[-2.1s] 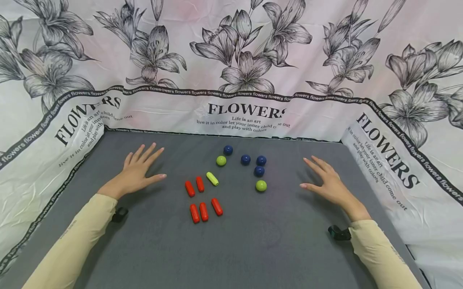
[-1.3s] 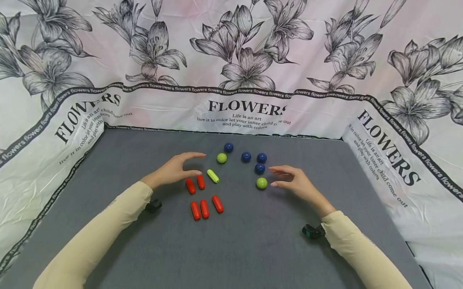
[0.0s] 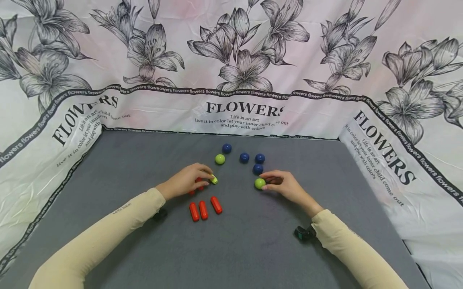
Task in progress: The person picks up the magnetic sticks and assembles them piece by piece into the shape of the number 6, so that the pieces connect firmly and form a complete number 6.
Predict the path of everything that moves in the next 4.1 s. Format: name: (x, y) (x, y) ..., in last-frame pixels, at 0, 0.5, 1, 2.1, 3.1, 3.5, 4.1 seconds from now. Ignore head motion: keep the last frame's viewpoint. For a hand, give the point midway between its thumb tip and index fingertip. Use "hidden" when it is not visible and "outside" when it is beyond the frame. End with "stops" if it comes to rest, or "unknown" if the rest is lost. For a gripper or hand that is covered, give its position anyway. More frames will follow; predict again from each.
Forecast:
lime green magnetic ball: (260, 184) (260, 184) (260, 184) (248, 184) stops
right hand: (265, 181) (263, 182) (263, 181) (252, 182) stops

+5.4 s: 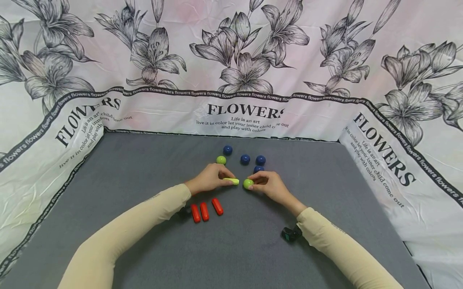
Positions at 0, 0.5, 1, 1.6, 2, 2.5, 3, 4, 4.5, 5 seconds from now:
lime green magnetic ball: (221, 161) (221, 161) (221, 161) (221, 161) (221, 161) (221, 161) (222, 161) (221, 162) (218, 171) (222, 179)
left hand: (238, 181) (243, 182) (243, 182) (241, 177) (229, 157) (226, 157) (228, 159) (227, 161) (223, 171) (227, 179)

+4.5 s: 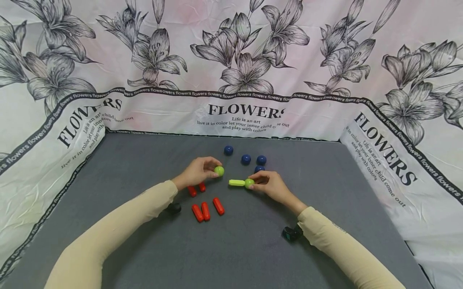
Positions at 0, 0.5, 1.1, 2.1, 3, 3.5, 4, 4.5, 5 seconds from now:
lime green magnetic ball: (219, 171) (223, 179) stops
red magnetic stick: (202, 186) (202, 186) (202, 186) (202, 186) (201, 184) (201, 184) (202, 183) (206, 183) (229, 196)
left hand: (224, 171) (228, 179) (228, 182) (224, 176) (207, 180) (207, 181) (208, 180) (214, 177) (236, 189)

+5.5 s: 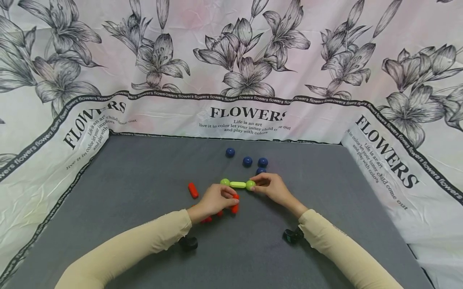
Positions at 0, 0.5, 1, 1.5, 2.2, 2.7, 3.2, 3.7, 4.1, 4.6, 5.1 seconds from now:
red magnetic stick: (235, 204) (223, 198) stops
red magnetic stick: (220, 213) (208, 207) stops
left hand: (241, 197) (228, 192) stops
right hand: (253, 184) (254, 184) (254, 184) (253, 184) (254, 184) (253, 184) (253, 184) (254, 183) (267, 170) stops

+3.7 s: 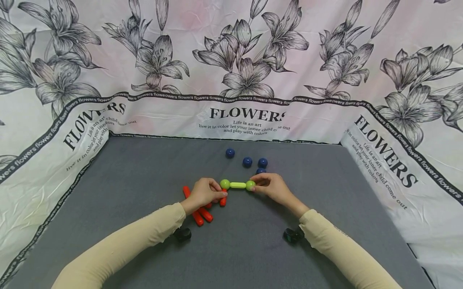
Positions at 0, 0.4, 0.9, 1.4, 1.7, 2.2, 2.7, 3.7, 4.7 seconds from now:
dark blue magnetic ball: (261, 172) (261, 172) (261, 173) (261, 173) (261, 173) (262, 174) (262, 174) (231, 205) (224, 211)
right hand: (254, 184) (267, 170) (266, 170) (265, 171) (265, 171) (266, 172) (266, 172) (234, 205) (229, 209)

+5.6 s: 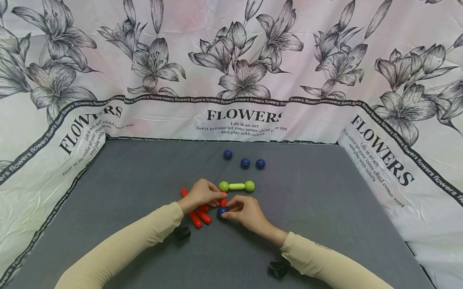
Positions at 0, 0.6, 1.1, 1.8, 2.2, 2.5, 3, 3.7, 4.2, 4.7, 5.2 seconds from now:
red magnetic stick: (184, 193) (184, 193) (184, 193) (186, 196) (186, 195) (187, 196) (188, 196) (204, 206) (220, 236) (220, 230) (220, 228)
left hand: (228, 196) (218, 185) (196, 184) (190, 193) (191, 192) (191, 192) (191, 191) (209, 202) (225, 230) (225, 224) (225, 223)

